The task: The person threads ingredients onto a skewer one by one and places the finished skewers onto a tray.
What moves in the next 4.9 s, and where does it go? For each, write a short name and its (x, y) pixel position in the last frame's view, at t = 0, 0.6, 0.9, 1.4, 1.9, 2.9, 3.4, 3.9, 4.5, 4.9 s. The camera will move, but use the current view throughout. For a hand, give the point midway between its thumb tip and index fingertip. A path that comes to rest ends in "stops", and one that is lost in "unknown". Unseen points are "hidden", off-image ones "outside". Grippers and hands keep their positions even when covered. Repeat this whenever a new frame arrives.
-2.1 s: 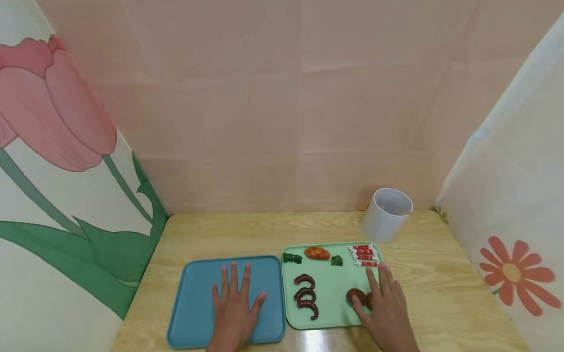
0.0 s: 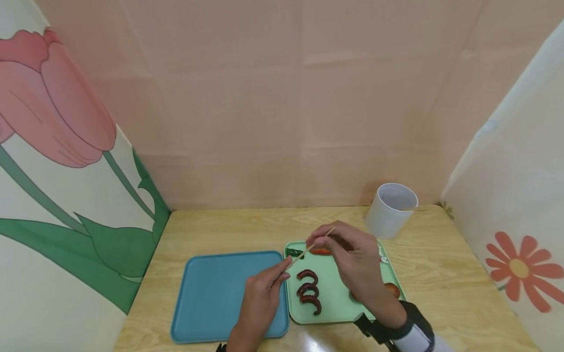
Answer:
wooden skewer: hidden (264, 261) (263, 254) (263, 253) (273, 256) (287, 257) (287, 258) (288, 255) (285, 255) (276, 248)
curved dark red sausage: (313, 301) (313, 301) (313, 301) (311, 276) (310, 253) (313, 228) (311, 231) (297, 244) (275, 271) (267, 270)

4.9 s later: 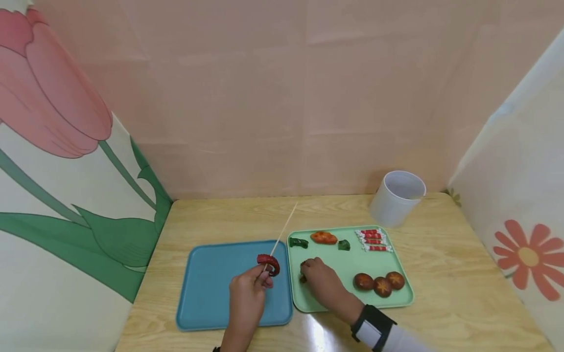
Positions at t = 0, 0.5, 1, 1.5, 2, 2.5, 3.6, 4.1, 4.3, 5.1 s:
wooden skewer: (279, 240) (280, 241) (294, 246) (294, 247) (295, 246) (291, 247) (286, 244) (278, 243) (277, 244) (290, 246)
curved dark red sausage: (271, 262) (269, 264) (279, 272) (280, 271) (280, 269) (279, 267) (275, 266) (265, 270) (265, 270) (271, 272)
curved dark red sausage: (303, 279) (308, 253) (324, 217) (323, 219) (312, 229) (302, 234) (286, 250) (274, 253) (273, 254) (283, 256)
curved dark red sausage: (306, 263) (306, 263) (306, 263) (306, 263) (306, 263) (306, 263) (306, 263) (306, 263) (304, 268) (320, 215)
left hand: (285, 270) (282, 272) (290, 281) (293, 280) (292, 279) (290, 279) (286, 275) (277, 278) (277, 277) (283, 280)
right hand: (316, 277) (314, 257) (331, 210) (326, 216) (317, 230) (307, 238) (300, 246) (319, 269) (321, 268) (331, 212)

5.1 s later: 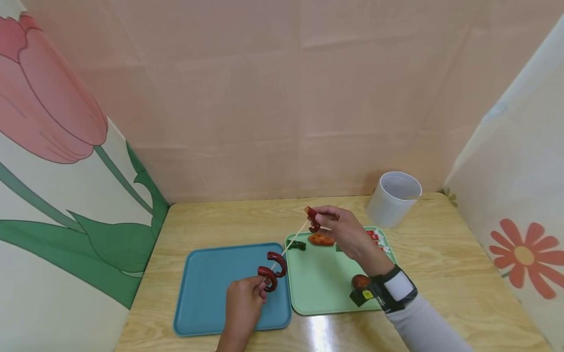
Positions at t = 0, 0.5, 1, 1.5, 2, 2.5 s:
wooden skewer: (287, 248) (289, 249) (288, 249) (283, 251) (221, 260) (210, 278)
curved dark red sausage: (269, 275) (272, 274) (273, 273) (268, 275) (218, 282) (208, 295)
curved dark red sausage: (279, 259) (282, 259) (281, 257) (278, 259) (221, 265) (211, 280)
curved dark red sausage: (314, 218) (312, 221) (301, 232) (288, 245) (224, 248) (214, 265)
left hand: (281, 283) (283, 283) (284, 284) (280, 284) (235, 293) (223, 306)
right hand: (328, 214) (321, 219) (310, 235) (299, 245) (313, 241) (331, 244)

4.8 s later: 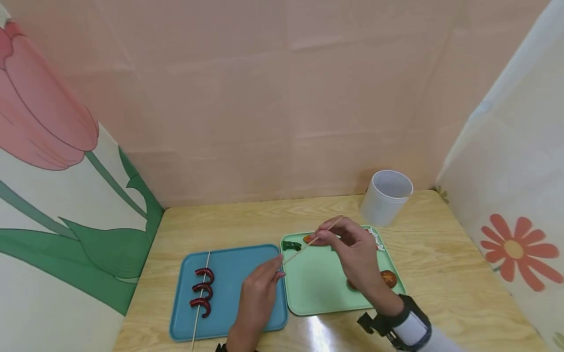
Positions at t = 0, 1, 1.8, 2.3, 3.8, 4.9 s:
wooden skewer: (310, 243) (276, 245) (289, 246) (297, 248) (288, 249) (287, 254)
brown mushroom cap: (352, 285) (349, 277) (331, 223) (331, 215) (297, 242) (283, 262)
left hand: (297, 266) (274, 267) (280, 272) (285, 276) (291, 266) (290, 271)
right hand: (338, 230) (362, 279) (345, 219) (344, 215) (309, 238) (308, 256)

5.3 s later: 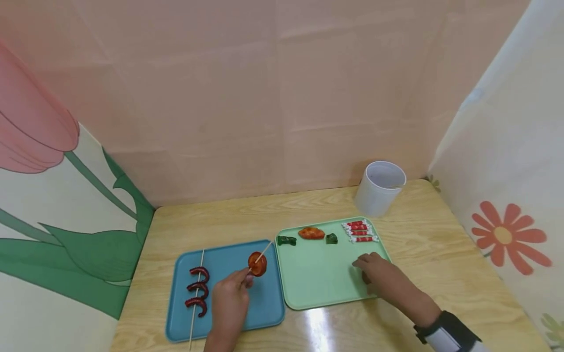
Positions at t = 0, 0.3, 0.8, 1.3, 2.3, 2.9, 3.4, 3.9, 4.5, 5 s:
wooden skewer: (261, 256) (260, 255) (261, 255) (261, 255) (293, 249) (293, 249) (293, 247) (290, 249) (282, 248) (266, 250)
brown mushroom cap: (257, 264) (258, 262) (257, 263) (258, 263) (273, 269) (273, 268) (279, 262) (279, 261) (275, 258) (262, 256)
brown mushroom cap: (366, 279) (366, 279) (360, 280) (349, 258) (328, 220) (327, 219) (308, 234) (297, 244) (287, 244) (274, 240)
left hand: (267, 273) (266, 272) (266, 273) (267, 272) (281, 277) (281, 277) (287, 272) (288, 270) (281, 267) (271, 265)
right hand: (373, 278) (381, 283) (374, 280) (358, 258) (343, 216) (340, 218) (323, 235) (312, 245) (324, 247) (387, 267)

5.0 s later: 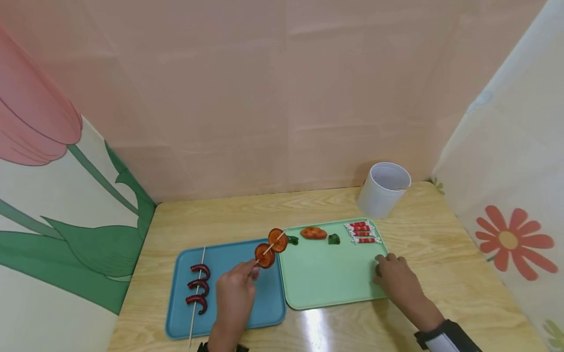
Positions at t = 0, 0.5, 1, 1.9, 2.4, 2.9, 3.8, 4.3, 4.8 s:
wooden skewer: (268, 249) (267, 250) (269, 250) (294, 249) (296, 247) stops
brown mushroom cap: (264, 255) (264, 255) (264, 256) (277, 263) (278, 262) stops
brown mushroom cap: (278, 240) (276, 240) (277, 242) (293, 252) (294, 250) stops
brown mushroom cap: (379, 271) (376, 270) (372, 256) (352, 214) (342, 213) (336, 217) (324, 225) (320, 228) (311, 233)
left hand: (273, 265) (272, 265) (272, 266) (282, 273) (282, 272) (283, 270) stops
right hand: (389, 270) (390, 272) (383, 258) (366, 213) (356, 211) (350, 214) (338, 222) (334, 225) (326, 231)

